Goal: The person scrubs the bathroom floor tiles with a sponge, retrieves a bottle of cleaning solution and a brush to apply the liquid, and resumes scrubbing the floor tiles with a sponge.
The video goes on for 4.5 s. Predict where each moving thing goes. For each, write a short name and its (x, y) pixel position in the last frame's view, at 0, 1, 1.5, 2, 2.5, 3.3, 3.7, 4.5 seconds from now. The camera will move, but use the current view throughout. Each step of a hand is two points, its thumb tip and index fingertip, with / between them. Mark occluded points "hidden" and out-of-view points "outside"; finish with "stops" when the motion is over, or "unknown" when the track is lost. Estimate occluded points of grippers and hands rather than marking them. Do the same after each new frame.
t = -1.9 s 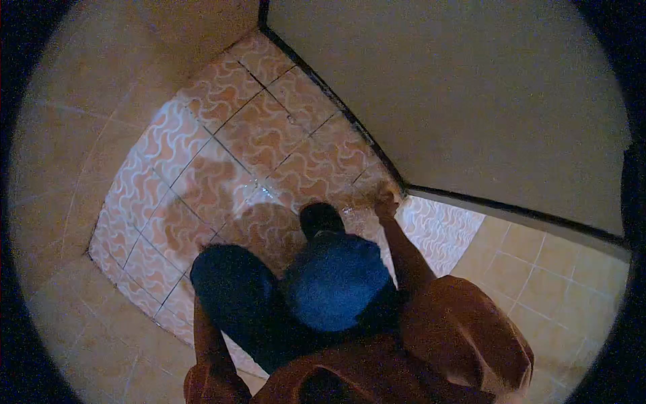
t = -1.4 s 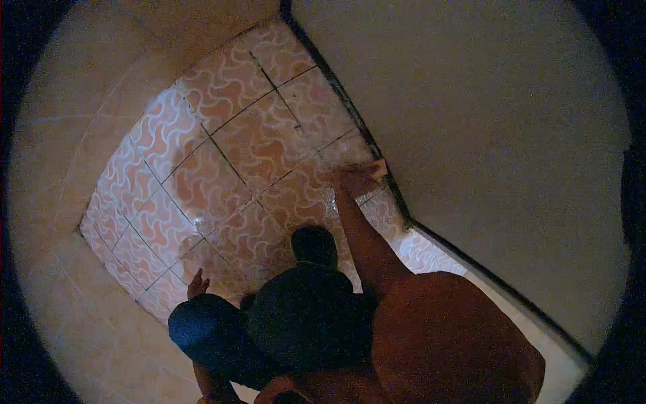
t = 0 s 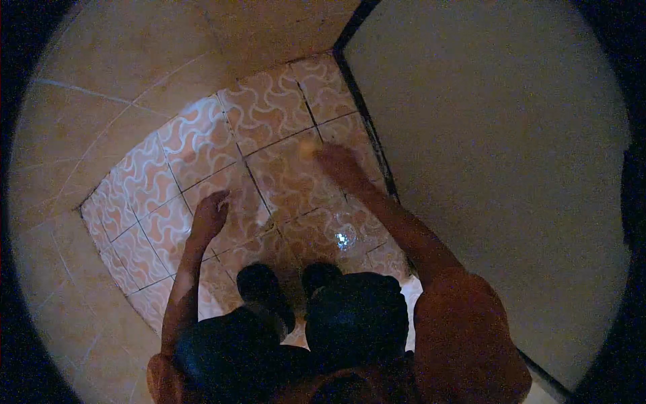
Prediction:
small tan scrub brush: (311, 149) (300, 86) (330, 58) (331, 58) (315, 95) (329, 117) (269, 185) (296, 102)
left hand: (226, 205)/(226, 192) (232, 215)/(229, 191) (230, 215)/(228, 189) (230, 219)/(229, 191) stops
right hand: (321, 161)/(319, 149) (290, 94)/(295, 80) (317, 72)/(327, 64) (323, 74)/(329, 61) (314, 112)/(314, 97) (323, 141)/(327, 126) (274, 192)/(271, 183) (290, 121)/(293, 104)

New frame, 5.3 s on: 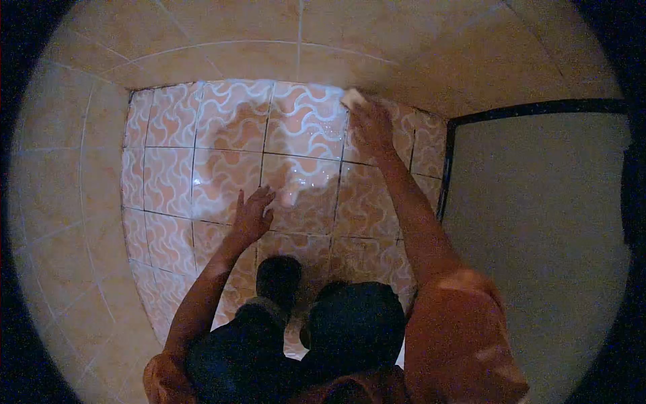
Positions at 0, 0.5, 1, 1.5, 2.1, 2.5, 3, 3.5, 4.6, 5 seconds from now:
small tan scrub brush: (354, 101) (328, 55) (392, 49) outside (532, 61) (481, 30) (467, 58) (382, 172) (386, 213) (409, 196)
left hand: (270, 212)/(274, 194) (290, 219)/(293, 198) outside unknown
right hand: (352, 119)/(356, 105) (322, 53)/(337, 56) (382, 35)/(376, 37) outside (497, 49)/(533, 62) (455, 38)/(493, 45) (450, 71)/(481, 70) (367, 190)/(377, 178) (375, 229)/(381, 220) (386, 207)/(395, 201)

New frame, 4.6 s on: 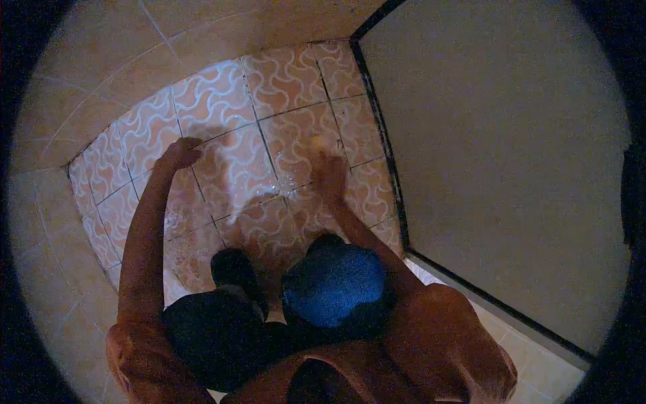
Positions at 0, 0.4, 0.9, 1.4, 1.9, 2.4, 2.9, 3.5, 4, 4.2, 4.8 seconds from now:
small tan scrub brush: (321, 146) (338, 121) (326, 106) (360, 127) (339, 115) (362, 97) (337, 49) (261, 64) (349, 80) (342, 105) (344, 128)
left hand: (198, 153)/(200, 142) (201, 161)/(200, 150) (195, 167)/(195, 158) (219, 162)/(220, 154) (226, 156)/(231, 141) (212, 155)/(214, 141) (175, 167)/(175, 152) (150, 174)/(149, 163) (151, 177)/(150, 163) (147, 178)/(145, 165) (159, 194)/(158, 180)
right hand: (317, 166)/(319, 156) (320, 141)/(327, 133) (319, 119)/(329, 111) (351, 145)/(358, 131) (335, 130)/(341, 115) (349, 107)/(363, 95) (320, 71)/(328, 56) (253, 80)/(259, 68) (339, 89)/(349, 76) (328, 111)/(342, 103) (332, 152)/(339, 138)

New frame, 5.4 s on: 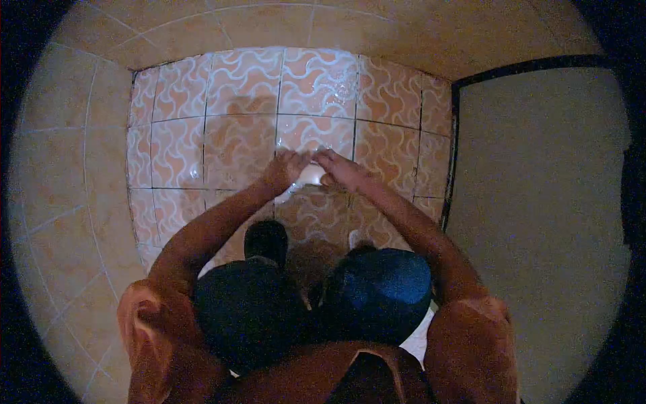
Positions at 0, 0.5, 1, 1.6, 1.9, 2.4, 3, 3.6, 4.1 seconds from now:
small tan scrub brush: (312, 172) (329, 134) (361, 117) (352, 73) (237, 69) (336, 143) (278, 153) (194, 135) (245, 88)
left hand: (297, 177)/(309, 155) (325, 138)/(326, 132) (355, 126)/(361, 114) (344, 80)/(339, 72) (247, 79)/(247, 66) (331, 153)/(333, 147) (270, 170)/(268, 159) (204, 147)/(198, 142) (246, 99)/(242, 93)
right hand: (323, 168)/(318, 152) (367, 116)/(365, 103) (394, 118)/(397, 107) (403, 118)/(405, 109) (393, 117)/(393, 106) (356, 84)/(356, 75) (336, 87)/(341, 77) (364, 91)/(362, 83) (344, 91)/(342, 82)

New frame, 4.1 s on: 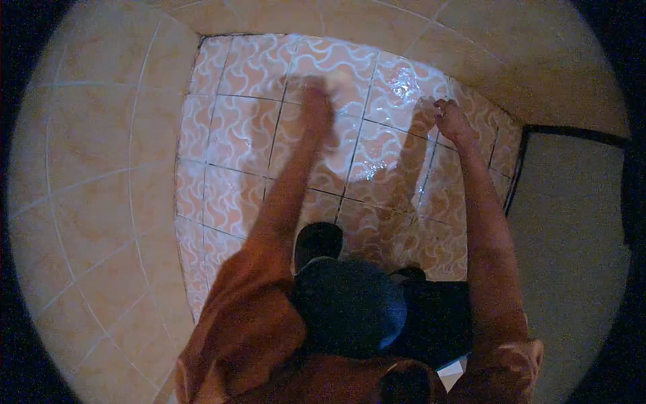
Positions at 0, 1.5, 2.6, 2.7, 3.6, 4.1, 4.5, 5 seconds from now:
small tan scrub brush: (334, 84) (221, 176) (432, 213) (455, 216) (490, 195) (414, 144) (500, 159) (401, 129)
left hand: (334, 96)/(329, 87) (232, 188)/(225, 185) (420, 221)/(440, 208) (433, 226)/(457, 214) (386, 173)/(398, 164) (382, 185)/(394, 175) (369, 243)/(377, 227) (346, 203)/(350, 188)
right hand: (437, 116)/(436, 105) (426, 112)/(425, 101) (433, 223)/(436, 205) (450, 232)/(460, 215) (470, 201)/(480, 190) (402, 157)/(413, 147) (484, 165)/(495, 157) (394, 149)/(404, 131)

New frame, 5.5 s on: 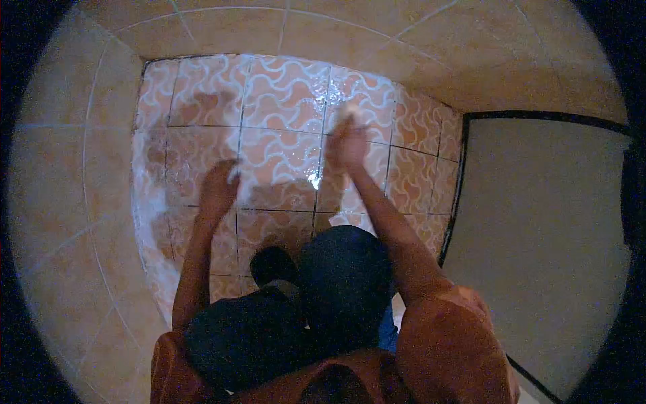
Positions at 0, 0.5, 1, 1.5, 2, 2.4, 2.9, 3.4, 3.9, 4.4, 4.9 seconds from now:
small tan scrub brush: (350, 113) (378, 106) (334, 93) (249, 84) (229, 97) (152, 160) (139, 147) (194, 97) (218, 267) (182, 123) (176, 314)
left hand: (237, 177)/(237, 162) (53, 169)/(50, 148) (47, 232)/(37, 217) (46, 228)/(39, 215) (45, 221)/(40, 213) (47, 219)/(42, 214) (51, 207)/(41, 202) (77, 280)/(69, 271) (180, 350)/(173, 343) (246, 352)/(240, 347) (217, 338)/(207, 336)
right hand: (337, 132)/(350, 117) (367, 124)/(372, 98) (323, 109)/(336, 96) (259, 103)/(256, 83) (240, 114)/(232, 94) (163, 160)/(148, 146) (150, 162)/(137, 149) (216, 106)/(205, 87) (234, 275)/(217, 261) (186, 138)/(181, 118) (190, 320)/(173, 309)

